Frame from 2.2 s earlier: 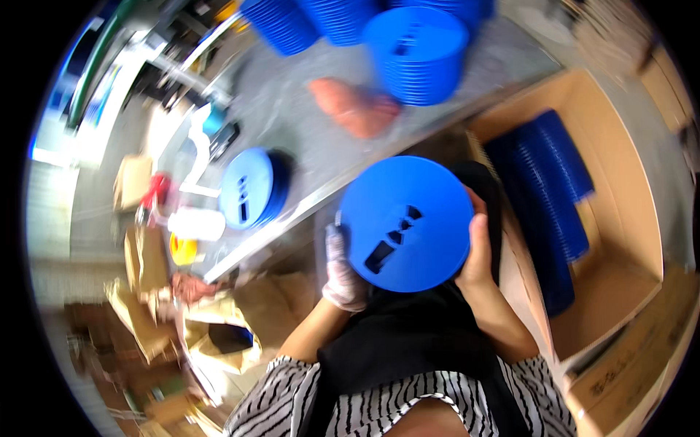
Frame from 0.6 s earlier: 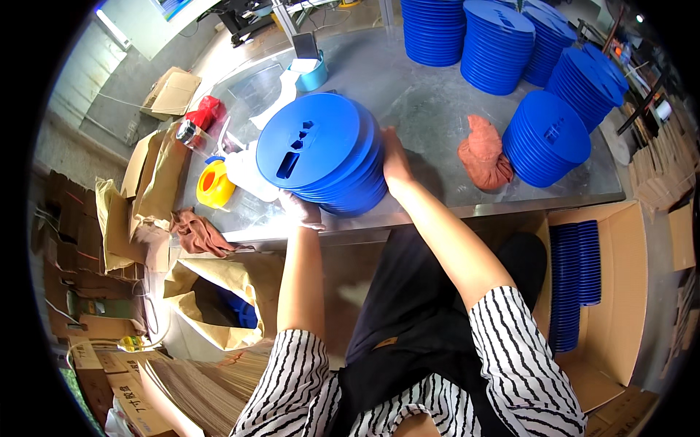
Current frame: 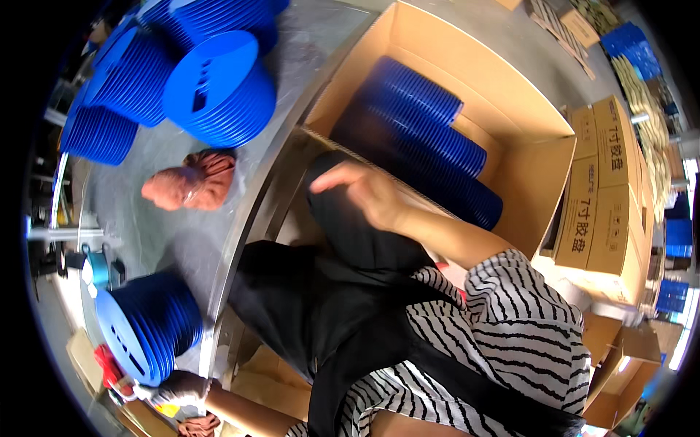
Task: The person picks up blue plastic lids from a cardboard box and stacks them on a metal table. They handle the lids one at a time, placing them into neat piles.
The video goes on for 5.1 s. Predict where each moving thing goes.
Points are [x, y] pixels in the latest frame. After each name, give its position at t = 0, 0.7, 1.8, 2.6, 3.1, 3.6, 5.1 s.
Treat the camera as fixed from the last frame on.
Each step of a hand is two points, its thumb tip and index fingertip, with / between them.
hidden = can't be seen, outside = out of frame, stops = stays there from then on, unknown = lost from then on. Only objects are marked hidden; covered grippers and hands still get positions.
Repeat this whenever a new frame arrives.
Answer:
blue plastic lid: hidden hidden [471, 159] [310, 185] [270, 262] [265, 270] [283, 274]
left hand: [143, 394]/[127, 374] [270, 319]/[226, 306] [259, 310]/[227, 296] [242, 283]/[240, 225] [215, 320]/[226, 267] [215, 327]/[228, 273] [256, 312]/[242, 283]
right hand: [359, 176]/[327, 180] [463, 162]/[469, 158] [479, 155]/[483, 160] [379, 168]/[369, 166] [328, 234]/[319, 225] [324, 244]/[314, 228] [358, 261]/[352, 268]

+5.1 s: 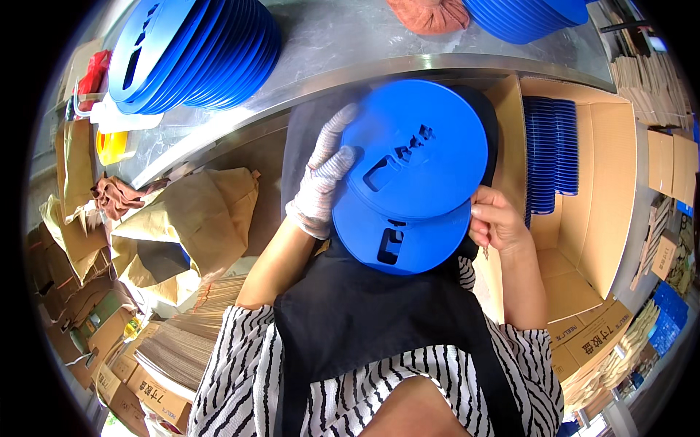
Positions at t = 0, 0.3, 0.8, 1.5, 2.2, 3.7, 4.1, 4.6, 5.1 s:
blue plastic lid: [415, 147] [418, 126] [425, 119] [339, 57] [339, 57] hidden hidden hidden hidden
blue plastic lid: hidden hidden hidden [424, 145] [430, 146] [347, 43] [345, 47] [350, 51] [350, 51]
blue plastic lid: [400, 229] [404, 214] [403, 207] [401, 220] [403, 221] [410, 193] [409, 192] [414, 191] [438, 150]
left hand: [353, 150]/[356, 109] [360, 154]/[353, 105] [362, 158]/[349, 104] [372, 165]/[369, 110] [375, 165]/[370, 108] [374, 164]/[373, 116] [371, 162]/[370, 112] [373, 159]/[373, 112] [334, 131]/[372, 117]
right hand: [472, 208]/[462, 208] [526, 158]/[513, 178] [498, 113]/[497, 121] [418, 28]/[437, 34] [448, 45]/[457, 30] [394, 4]/[384, 5] outside/[404, 21] [464, 170]/[473, 176] [497, 137]/[496, 145]

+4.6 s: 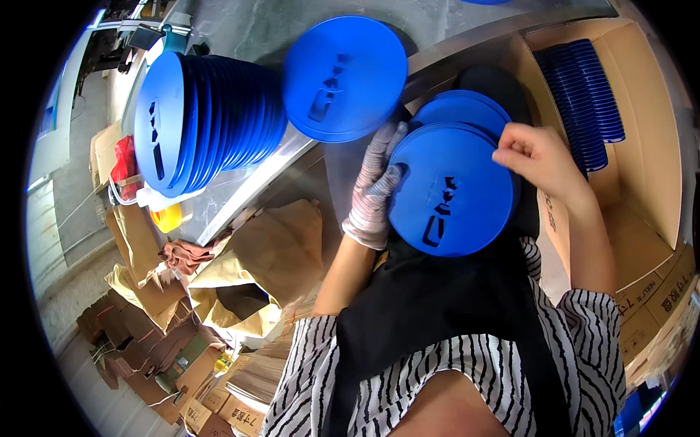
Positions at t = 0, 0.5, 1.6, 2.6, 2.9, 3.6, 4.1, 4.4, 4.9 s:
blue plastic lid: [451, 191] [456, 148] [338, 88] [338, 88] [338, 88] hidden hidden hidden hidden
blue plastic lid: hidden [452, 225] [444, 192] [455, 167] [428, 142] [323, 88] stops
blue plastic lid: hidden hidden hidden [449, 243] [444, 222] [436, 202] [455, 167] [429, 127] [431, 137]
blue plastic lid: hidden hidden hidden hidden hidden hidden [458, 235] [462, 211] [462, 211]
left hand: [403, 171]/[391, 124] [359, 157]/[393, 129] [353, 160]/[400, 127] [359, 159]/[400, 126] [364, 158]/[396, 132] [355, 160]/[397, 124] [360, 165]/[396, 121] [413, 184]/[414, 150] [400, 162]/[413, 168]
right hand: [496, 155]/[507, 158] [514, 112]/[517, 120] [439, 60]/[453, 71] [525, 101]/[536, 112] [507, 69]/[519, 83] [482, 143]/[499, 141] [529, 100]/[534, 110] [524, 103]/[530, 116] [519, 141]/[521, 152]

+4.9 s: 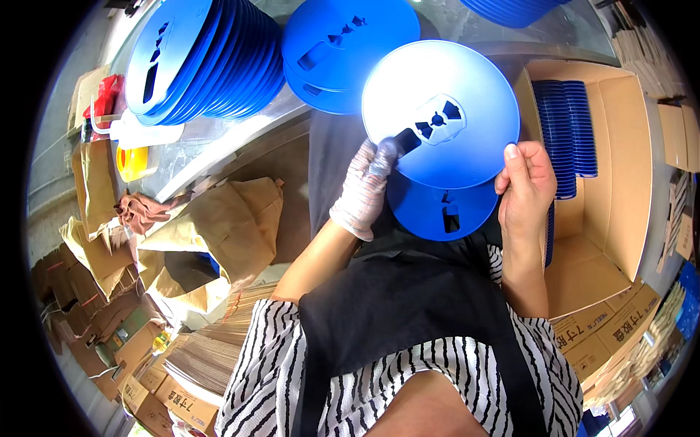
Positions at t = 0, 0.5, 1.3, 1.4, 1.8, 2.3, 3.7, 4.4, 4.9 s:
blue plastic lid: [440, 115] [440, 112] [360, 30] [360, 45] [360, 45] [360, 45] hidden hidden hidden
blue plastic lid: [443, 202] [443, 202] [440, 180] [438, 180] [441, 182] [489, 141] [368, 26] [353, 22] [353, 22]
blue plastic lid: hidden hidden hidden hidden hidden [427, 185] [462, 167] [462, 166] [498, 138]
left hand: [390, 144]/[399, 154] [372, 142]/[402, 141] [331, 146]/[404, 152] [330, 146]/[403, 149] [344, 138]/[407, 144] [367, 142]/[405, 128] [419, 158]/[427, 146] [410, 155]/[421, 134] [406, 154]/[416, 131]
right hand: [509, 145]/[509, 156] [518, 138]/[517, 149] [439, 23]/[449, 39] [456, 57]/[470, 75] [480, 148]/[491, 153] [554, 128]/[557, 142] [450, 11]/[451, 26] [505, 146]/[510, 152] [556, 142]/[558, 152]

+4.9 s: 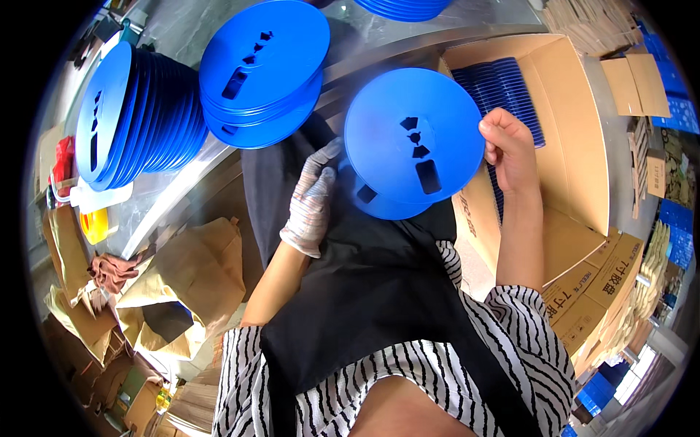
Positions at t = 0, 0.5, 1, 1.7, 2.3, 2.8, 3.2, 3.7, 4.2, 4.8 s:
blue plastic lid: [415, 135] [424, 100] [367, 81] [262, 69] [262, 69] [262, 69] [262, 69] hidden hidden hidden
blue plastic lid: [381, 194] [388, 180] [391, 174] [385, 165] [404, 146] [410, 141] [388, 143] [270, 35] [263, 70] [250, 67]
left hand: [332, 171]/[339, 146] [331, 171]/[338, 149] [333, 170]/[342, 149] [317, 166]/[332, 145] [334, 175]/[344, 140] [364, 191]/[345, 135] [332, 178]/[326, 143] [234, 181]/[201, 161] [220, 121]/[200, 119] [186, 148]/[185, 125]
right hand: [480, 123]/[485, 132] [506, 100]/[510, 111] [454, 73]/[455, 83] [426, 108]/[435, 108] [464, 116]/[461, 114] [485, 110]/[486, 106] [479, 109]/[478, 104] outside [324, 7]/[301, 12] [490, 98]/[488, 84]

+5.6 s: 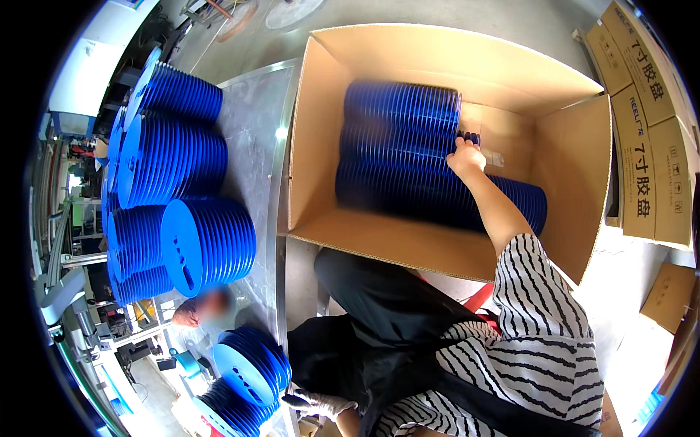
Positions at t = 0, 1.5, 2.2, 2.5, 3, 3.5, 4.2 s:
small bunch of blue plastic lids: [472, 142] [341, 225] [306, 334] [298, 339] [279, 356] [252, 387] [239, 433]
small bunch of blue plastic lids: [460, 140] [337, 287] hidden hidden hidden [332, 388] [290, 359]
left hand: [295, 396]/[282, 397] [339, 376]/[311, 370] [291, 359]/[292, 322] [287, 360]/[286, 326] [279, 373]/[279, 335] [264, 395]/[250, 366] [256, 431]/[250, 417]
right hand: [453, 155]/[459, 145] [427, 208]/[410, 201] [370, 313]/[364, 302] [363, 325]/[355, 310] [348, 331]/[333, 304] [331, 333]/[317, 317] [335, 326]/[324, 313]

